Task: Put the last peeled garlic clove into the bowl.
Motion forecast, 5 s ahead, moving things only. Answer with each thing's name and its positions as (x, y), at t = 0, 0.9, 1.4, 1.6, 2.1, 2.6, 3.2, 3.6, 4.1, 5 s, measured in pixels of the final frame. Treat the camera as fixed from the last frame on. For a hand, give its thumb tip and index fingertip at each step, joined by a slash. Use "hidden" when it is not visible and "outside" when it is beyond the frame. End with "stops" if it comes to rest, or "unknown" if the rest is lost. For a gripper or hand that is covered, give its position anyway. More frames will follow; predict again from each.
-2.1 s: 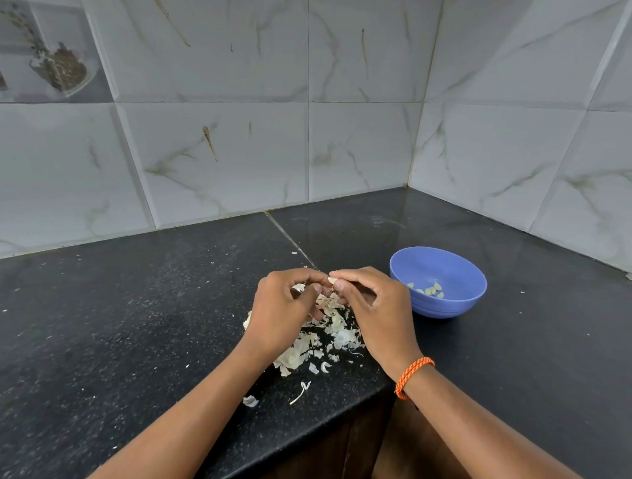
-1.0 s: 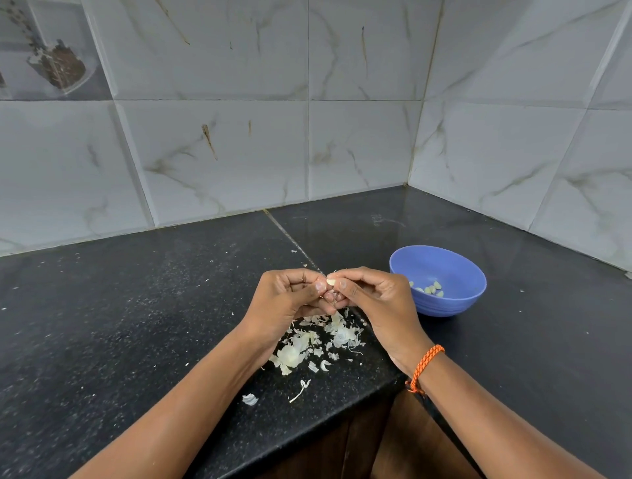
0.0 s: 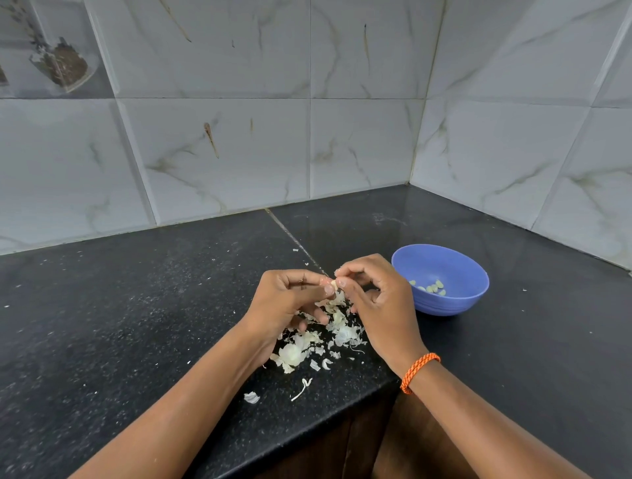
left hand: (334, 290)/(332, 290) (328, 282)/(330, 288) (328, 284)/(328, 289) (327, 286)/(328, 290) (329, 286)/(331, 289) (324, 278)/(324, 281) (328, 288)/(324, 280) (330, 287)/(329, 282) (331, 285)/(330, 280) (330, 284)/(327, 275)
right hand: (342, 279)/(339, 275) (340, 284)/(331, 269) (337, 284)/(333, 282) (337, 284)/(333, 286) (340, 276)/(337, 286) (344, 283)/(342, 280) (338, 281)/(331, 277) (336, 285)/(332, 277) (339, 282)/(339, 284) (338, 279)/(338, 259)

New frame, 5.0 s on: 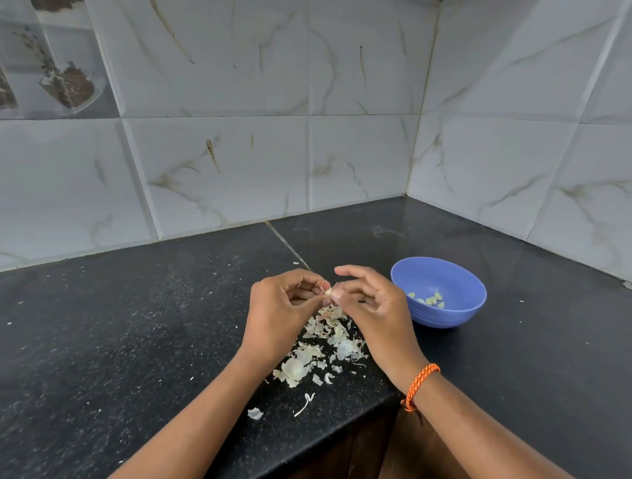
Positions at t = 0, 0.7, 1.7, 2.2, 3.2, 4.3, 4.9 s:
pile of papery garlic skins: (320, 345) (320, 345) (292, 345) (291, 347) (293, 334) (302, 333) (307, 334)
left hand: (332, 298)/(328, 289) (313, 293)/(311, 294) (286, 324)/(287, 316) (284, 321)/(294, 312) (290, 306)/(296, 303) (291, 313)/(298, 312) (312, 294)/(317, 293)
right hand: (339, 293)/(339, 273) (388, 262)/(384, 259) (290, 342)/(287, 313) (296, 342)/(292, 328) (314, 305)/(295, 302) (316, 320)/(316, 319) (323, 302)/(319, 296)

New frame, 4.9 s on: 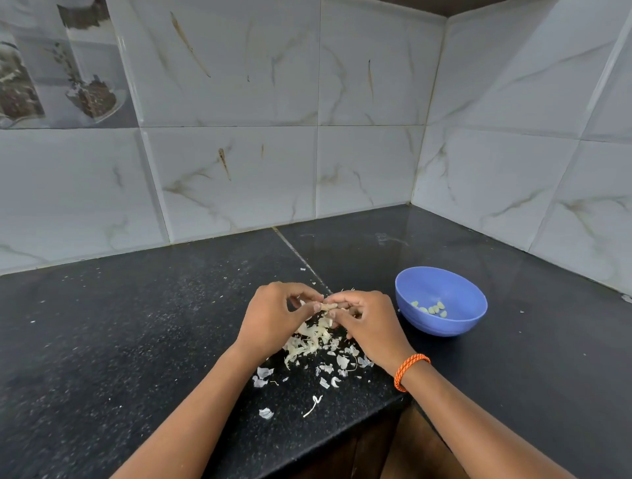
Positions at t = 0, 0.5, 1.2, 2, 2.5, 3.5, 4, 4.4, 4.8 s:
left hand: (319, 302)/(324, 300) (307, 295)/(308, 290) (314, 297)/(316, 291) (316, 292)/(321, 293) (316, 287)/(319, 289) (299, 281)/(304, 282) (301, 286)/(313, 277) (297, 290)/(314, 295) (296, 302)/(317, 303)
right hand: (330, 309)/(325, 303) (333, 304)/(322, 303) (326, 302)/(329, 295) (336, 293)/(327, 278) (330, 302)/(329, 300) (341, 296)/(332, 292) (343, 298)/(332, 285) (344, 302)/(327, 292) (342, 301)/(334, 299)

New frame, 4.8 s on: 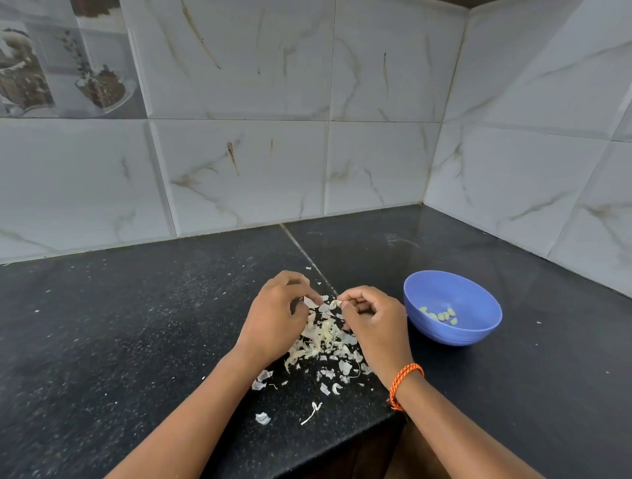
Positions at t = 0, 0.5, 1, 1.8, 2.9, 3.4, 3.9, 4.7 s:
small garlic clove: hidden hidden hidden (329, 305) (319, 295) (327, 300) stops
left hand: (299, 303)/(321, 305) (325, 299)/(327, 302) (297, 296)/(308, 297) (330, 298)/(332, 305) (312, 291)/(318, 287) (326, 300)/(322, 297) (322, 295)/(319, 290) (324, 295)/(327, 295)
right hand: (347, 304)/(339, 302) (341, 304)/(337, 306) (338, 306)/(325, 303) (330, 302)/(332, 303) (333, 313)/(325, 308) (334, 299)/(329, 299) (343, 299)/(331, 294) (335, 299)/(331, 303)

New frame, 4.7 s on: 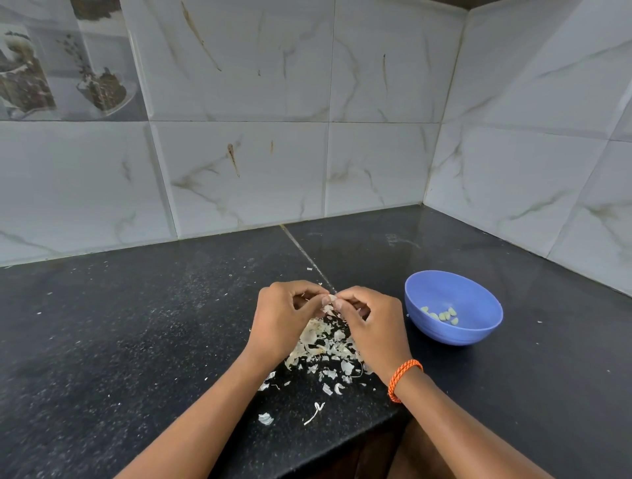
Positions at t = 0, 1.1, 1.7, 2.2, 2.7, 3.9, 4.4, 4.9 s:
right hand: (337, 299)/(333, 303) (343, 298)/(340, 295) (344, 301)/(339, 295) (325, 300)/(330, 294) (338, 299)/(338, 286) (335, 296)/(334, 294) (335, 297)/(338, 294) (344, 295)/(338, 290)

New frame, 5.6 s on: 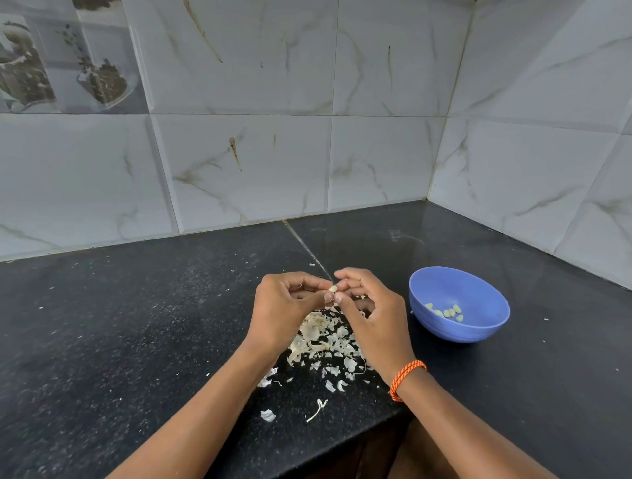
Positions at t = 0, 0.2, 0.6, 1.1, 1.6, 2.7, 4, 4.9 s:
left hand: (334, 295)/(329, 286) (333, 297)/(333, 287) (336, 295)/(338, 289) (329, 290)/(333, 291) (333, 291)/(329, 299) (330, 288)/(331, 292) (321, 288)/(327, 285) (330, 292)/(335, 287)
right hand: (338, 295)/(337, 278) (342, 291)/(339, 286) (345, 289)/(344, 288) (335, 294)/(337, 288) (336, 295)/(331, 290) (347, 289)/(343, 286) (349, 284)/(345, 280) (337, 293)/(338, 283)

